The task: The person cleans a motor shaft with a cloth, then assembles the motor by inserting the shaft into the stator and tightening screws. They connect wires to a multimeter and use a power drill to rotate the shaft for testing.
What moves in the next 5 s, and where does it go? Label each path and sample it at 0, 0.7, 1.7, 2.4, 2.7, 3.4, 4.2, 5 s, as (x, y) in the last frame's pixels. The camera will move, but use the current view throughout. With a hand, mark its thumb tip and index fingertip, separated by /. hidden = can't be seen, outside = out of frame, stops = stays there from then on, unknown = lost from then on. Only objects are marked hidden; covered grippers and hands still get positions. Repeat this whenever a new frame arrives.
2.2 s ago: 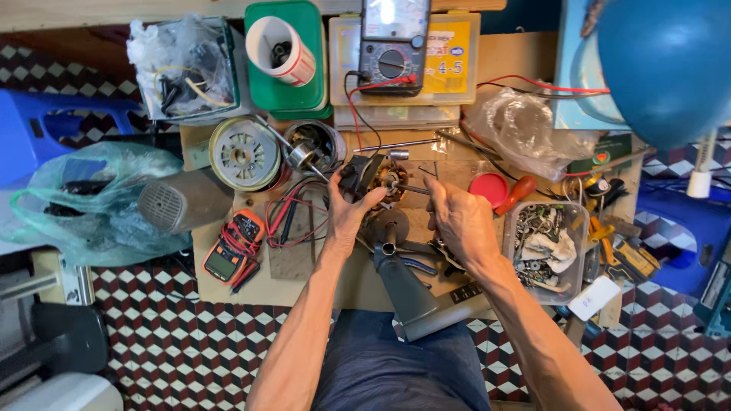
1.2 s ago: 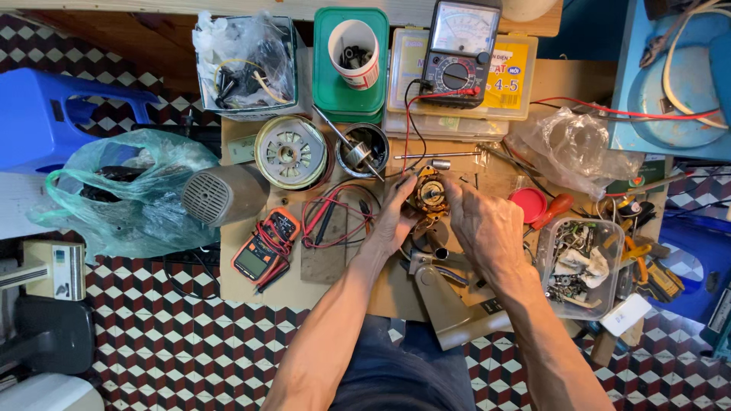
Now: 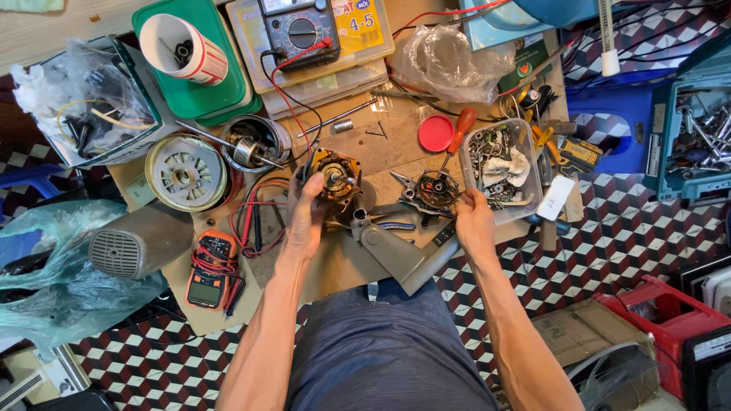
fan motor stator with shaft: (333, 179) (322, 190) (314, 193) (312, 189) (314, 187) (321, 185) (328, 181) (339, 170)
dark metal motor end cover: (435, 191) (435, 191) (435, 191) (435, 191) (435, 191) (435, 191) (421, 174) (420, 164)
left hand: (317, 179)/(315, 162) (303, 191)/(302, 180) (294, 195)/(294, 184) (292, 192)/(294, 180) (295, 190)/(294, 179) (301, 188)/(300, 176) (309, 181)/(309, 167) (322, 169)/(320, 157)
right hand: (459, 206)/(466, 192) (442, 200)/(442, 184) (464, 177)/(464, 172) (387, 180)/(388, 184) (386, 155)/(385, 162) (477, 132)/(473, 140) (446, 172)/(435, 184) (437, 159)/(425, 174)

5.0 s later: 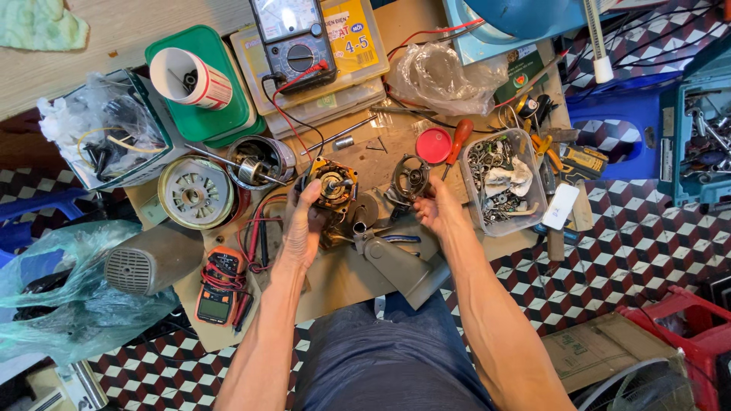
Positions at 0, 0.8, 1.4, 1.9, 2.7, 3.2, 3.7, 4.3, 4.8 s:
dark metal motor end cover: (411, 179) (406, 174) (359, 198) (281, 222) (250, 237) (236, 244) (222, 246) (209, 263) (230, 254)
right hand: (430, 173)/(419, 187) (424, 172)/(426, 174) (417, 196)/(431, 162) (373, 201)/(389, 165) (361, 204)/(375, 172) (358, 209)/(360, 171) (379, 197)/(337, 185) (335, 208)/(330, 164) (330, 212)/(333, 176)

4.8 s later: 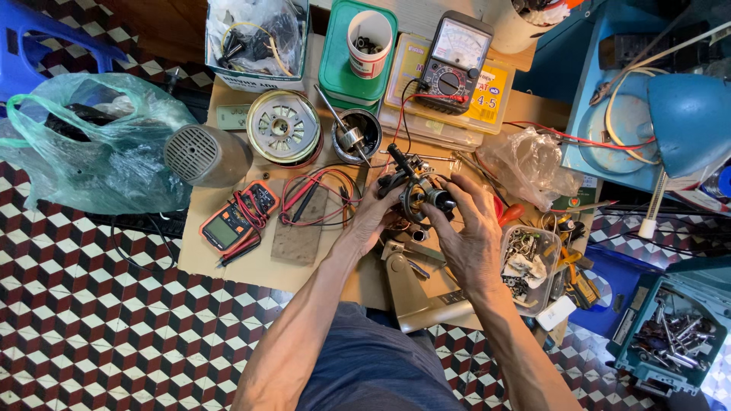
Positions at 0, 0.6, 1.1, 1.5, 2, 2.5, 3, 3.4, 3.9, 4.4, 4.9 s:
dark metal motor end cover: (425, 199) (423, 205) (426, 206) (427, 210) (420, 213) (423, 210) (426, 208) (425, 208) (433, 208) stops
left hand: (402, 189)/(398, 180) (404, 197)/(394, 176) (400, 191)/(400, 185) (389, 187)/(402, 182) (394, 181)/(408, 182) (381, 185)/(399, 188) (384, 190)/(402, 189) (387, 188)/(405, 185) (401, 188)/(401, 181) stops
right hand: (427, 211)/(446, 186) (427, 222)/(444, 197) (425, 227)/(443, 199) (424, 232)/(443, 205) (416, 238)/(433, 210) (421, 230)/(443, 203) (425, 225)/(447, 200) (421, 227)/(444, 200) (420, 231)/(448, 187) (420, 227)/(449, 188) (413, 226)/(459, 180)

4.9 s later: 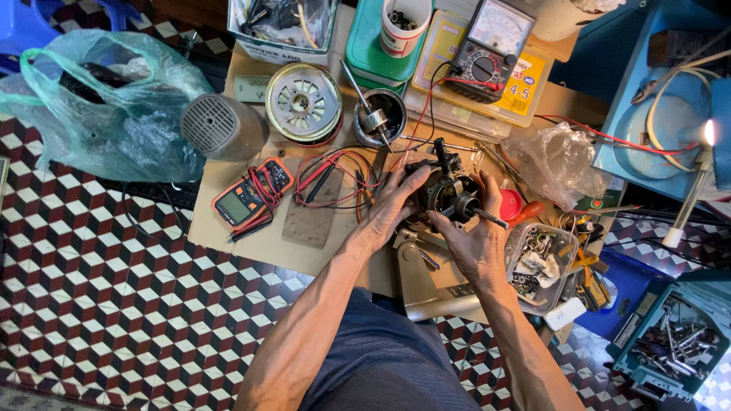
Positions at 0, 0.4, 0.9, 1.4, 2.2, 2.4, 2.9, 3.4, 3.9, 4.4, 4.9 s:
fan motor stator with shaft: (427, 188) (427, 187) (400, 182) (426, 206) (375, 239) (367, 230) (354, 233) (371, 225) (375, 215) (382, 206) (381, 208)
dark metal motor end cover: (456, 198) (431, 199) (394, 194) (442, 228) (386, 252) hidden hidden hidden hidden hidden (393, 215)
left hand: (421, 178)/(413, 160) (421, 178)/(423, 164) (378, 173)/(394, 170) (444, 254)/(412, 170) (350, 273)/(338, 225) (329, 261)/(337, 231) (327, 235)/(346, 232) (378, 268)/(353, 198) (391, 260)/(369, 196) (399, 255)/(376, 198) (397, 230)/(366, 189)
right hand: (433, 218)/(486, 174) (412, 218)/(464, 169) (462, 204)/(438, 211) (461, 182)/(428, 205) (379, 238)/(404, 231) (363, 244)/(393, 230) (343, 250)/(380, 227) (360, 239)/(399, 217) (367, 227)/(404, 212) (373, 218)/(408, 208) (446, 248)/(458, 225)

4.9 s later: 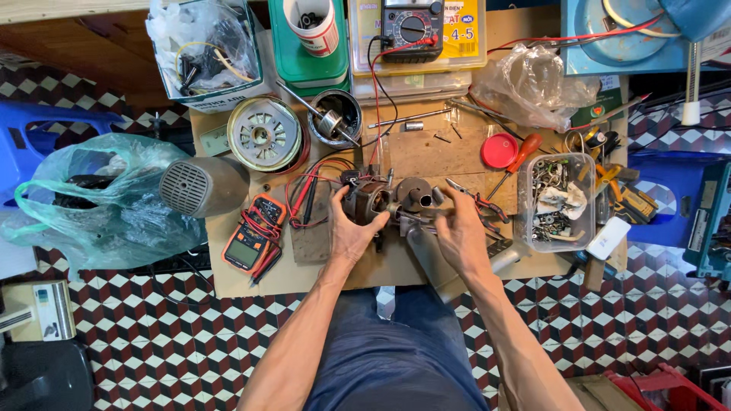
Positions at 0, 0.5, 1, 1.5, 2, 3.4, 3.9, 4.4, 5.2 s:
metal disc with upright tube: (416, 195) (429, 187) (449, 178) stops
left hand: (387, 216)/(346, 186) (386, 203)/(343, 183) (390, 211)/(350, 187) (377, 206)/(348, 184) (374, 208)/(345, 184) (375, 209)/(345, 185) (373, 211)/(344, 187) stops
right hand: (441, 215)/(446, 188) (431, 194)/(433, 179) (439, 208)/(439, 206) (406, 207)/(412, 211) (405, 206)/(411, 215) (401, 212)/(412, 218) (398, 214)/(410, 223) (394, 216)/(406, 225) (394, 220)/(405, 230)

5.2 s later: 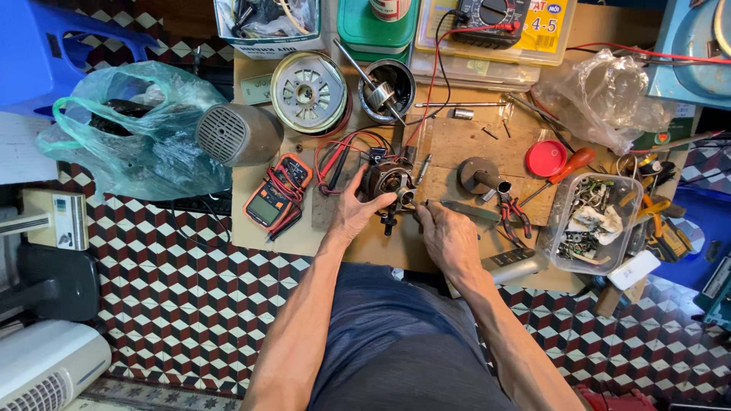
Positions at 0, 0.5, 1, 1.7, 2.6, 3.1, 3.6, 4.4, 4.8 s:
fan motor stator with shaft: (387, 182) (404, 184) (420, 181) (423, 183) (421, 181) (419, 181) (420, 178) (406, 183) (378, 188)
dark metal motor end cover: (400, 190) (420, 190) (438, 190) (439, 192) (437, 191) (435, 190) (433, 187) (422, 188) (394, 190)
pair of small dark screws: (498, 131) (498, 131) (498, 131) (498, 131) (498, 131) (498, 131) (498, 131) (524, 118) (541, 110)
left hand: (395, 200)/(369, 165) (419, 203)/(388, 169) (436, 203)/(402, 161) (435, 205)/(410, 167) (436, 204)/(409, 167) (435, 203)/(408, 167) (434, 200)/(411, 160) (421, 201)/(387, 173) (394, 201)/(359, 179)
right hand: (420, 210)/(428, 222) (456, 210)/(447, 236) (469, 214)/(457, 233) (469, 219)/(458, 236) (468, 216)/(459, 233) (470, 211)/(457, 230) (496, 132)/(520, 117) (503, 126)/(509, 110) (547, 111)/(545, 98)

